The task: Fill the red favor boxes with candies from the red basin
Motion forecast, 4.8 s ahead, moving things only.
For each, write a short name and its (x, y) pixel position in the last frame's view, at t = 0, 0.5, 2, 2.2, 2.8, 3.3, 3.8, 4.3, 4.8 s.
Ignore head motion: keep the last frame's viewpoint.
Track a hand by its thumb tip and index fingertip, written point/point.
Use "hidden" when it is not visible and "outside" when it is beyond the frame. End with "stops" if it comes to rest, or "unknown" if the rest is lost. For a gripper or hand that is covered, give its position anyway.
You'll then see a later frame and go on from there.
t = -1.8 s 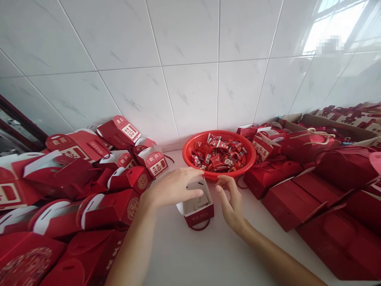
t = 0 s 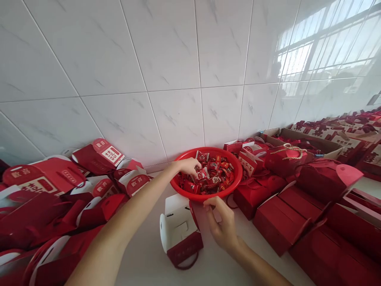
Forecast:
large red candy packet with cream edges: hidden (199, 156) (222, 165) (218, 164) (224, 163) (218, 165) (219, 166) stops
left hand: (196, 179)/(196, 175) (201, 164)/(201, 161) (200, 153)/(196, 160) (203, 154)/(200, 160) (200, 162)/(198, 166) (201, 168)/(201, 165) (198, 167)/(199, 163) (191, 154)/(190, 154) (193, 165)/(193, 165)
right hand: (210, 206)/(204, 209) (212, 153)/(211, 154) (220, 157)/(221, 157) (213, 159)/(215, 158) (222, 156)/(224, 158) (215, 159)/(216, 159) (217, 158)/(217, 158) (220, 158)/(222, 158) (221, 157)/(222, 158)

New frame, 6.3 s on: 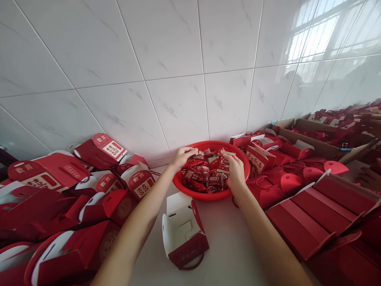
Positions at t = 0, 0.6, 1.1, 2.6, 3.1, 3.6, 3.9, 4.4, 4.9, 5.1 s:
large red candy packet with cream edges: (225, 161) (223, 162) (220, 161) (225, 160) (219, 165) (216, 165) (219, 162) stops
red candy packet with white round emblem: hidden (204, 155) (208, 160) (220, 159) (213, 164) (212, 166) (214, 165) stops
left hand: (200, 150)/(198, 152) (203, 157)/(202, 153) (203, 157)/(203, 155) (192, 152)/(193, 155) (194, 164)/(193, 153) (199, 162)/(201, 160) (197, 157)/(196, 158) (190, 157)/(190, 152) (196, 177)/(200, 168) (194, 175)/(199, 169)
right hand: (223, 154)/(224, 155) (220, 154)/(220, 153) (211, 163)/(215, 156) (221, 153)/(224, 152) (212, 158)/(214, 156) (209, 160)/(211, 159) (211, 159)/(215, 158) stops

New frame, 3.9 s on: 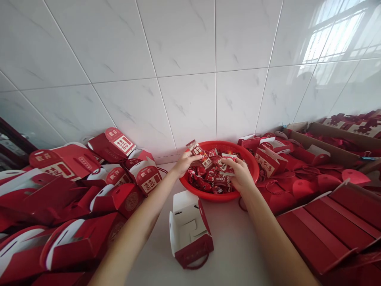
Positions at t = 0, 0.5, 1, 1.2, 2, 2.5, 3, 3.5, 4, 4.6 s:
left hand: (204, 156)/(204, 157) (197, 156)/(197, 151) (202, 176)/(207, 168) (200, 174)/(205, 168) (197, 177)/(202, 174) (202, 163)/(201, 167) (201, 154)/(197, 160) (203, 157)/(202, 163) (199, 163)/(196, 148) (219, 167)/(220, 161)

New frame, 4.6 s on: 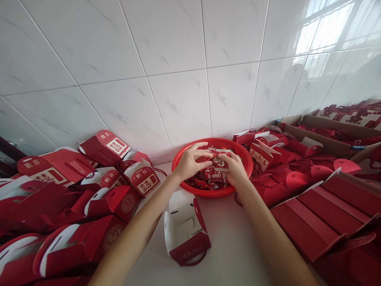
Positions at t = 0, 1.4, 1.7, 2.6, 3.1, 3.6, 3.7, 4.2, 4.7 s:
large red candy packet with cream edges: (223, 158) (228, 156) (228, 157) (227, 157) (210, 163) (193, 171) (192, 170) (197, 169) (191, 173)
red candy packet with white round emblem: (218, 161) hidden hidden hidden hidden hidden hidden (190, 182) (185, 185)
red candy with gold label: (208, 159) (214, 156) (214, 155) (212, 157) (194, 171) (178, 195) (180, 195) (179, 237) (184, 250)
small red candy with gold print: hidden hidden hidden (192, 172) (168, 245) (158, 267) stops
left hand: (213, 163)/(214, 157) (198, 160)/(198, 162) (201, 178)/(203, 179) (197, 163)/(194, 170) (184, 217)/(186, 217) (186, 184)/(184, 168) (187, 186)/(186, 169) (185, 223)/(190, 228) (183, 183)/(182, 190)
right hand: (216, 153)/(220, 152) (219, 152)/(226, 153) (219, 152)/(227, 153) (217, 153)/(225, 153) (200, 162)/(207, 157) (180, 179)/(187, 172) (180, 179)/(187, 172) (183, 174)/(193, 170) (175, 178)/(186, 176)

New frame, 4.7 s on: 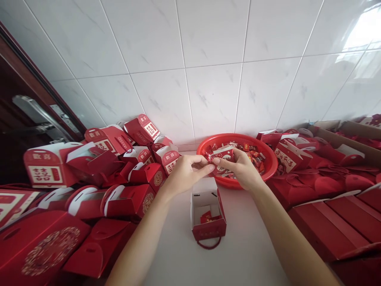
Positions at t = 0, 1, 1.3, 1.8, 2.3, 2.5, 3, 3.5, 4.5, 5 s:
red favor box with white lining and cord handles: (208, 214) (208, 214) (208, 214) (204, 205) (211, 203) (212, 204) (210, 205) stops
large red candy packet with cream edges: (225, 156) (228, 157) (218, 167) (223, 168) (216, 161) (211, 174) (210, 195) hidden hidden hidden
red candy packet with white round emblem: (220, 165) (198, 195) (205, 201) (209, 201) (212, 200) (212, 200) hidden hidden hidden hidden
left hand: (216, 164)/(213, 171) (201, 180)/(197, 189) (204, 188)/(203, 196) (208, 182)/(214, 179) (196, 186)/(205, 183) (201, 185)/(203, 186) (196, 183)/(210, 180) (197, 183)/(211, 179) (203, 196)/(203, 186) unknown
right hand: (213, 158)/(219, 159) (220, 149)/(221, 156) (207, 182)/(211, 172) (217, 169)/(217, 167) (215, 160)/(215, 156) (209, 175)/(209, 170) (211, 192)/(207, 185) (212, 200)/(209, 198) (226, 199)/(218, 190) (228, 197)/(225, 190)

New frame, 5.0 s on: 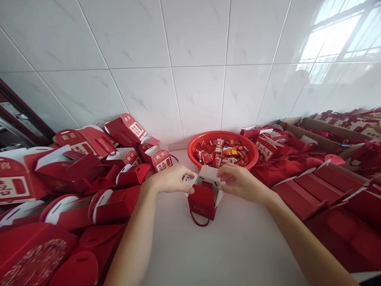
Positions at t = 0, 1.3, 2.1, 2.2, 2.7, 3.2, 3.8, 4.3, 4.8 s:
red favor box with white lining and cord handles: (204, 197) (208, 201) (228, 204) (228, 204) (222, 206) stops
right hand: (221, 186)/(218, 180) (223, 192)/(213, 194) (234, 185)/(231, 178) (235, 186)/(231, 179) (230, 186)/(222, 185) (222, 196)/(216, 186) (222, 194)/(215, 183) (227, 187)/(219, 188) (227, 190)/(222, 190)

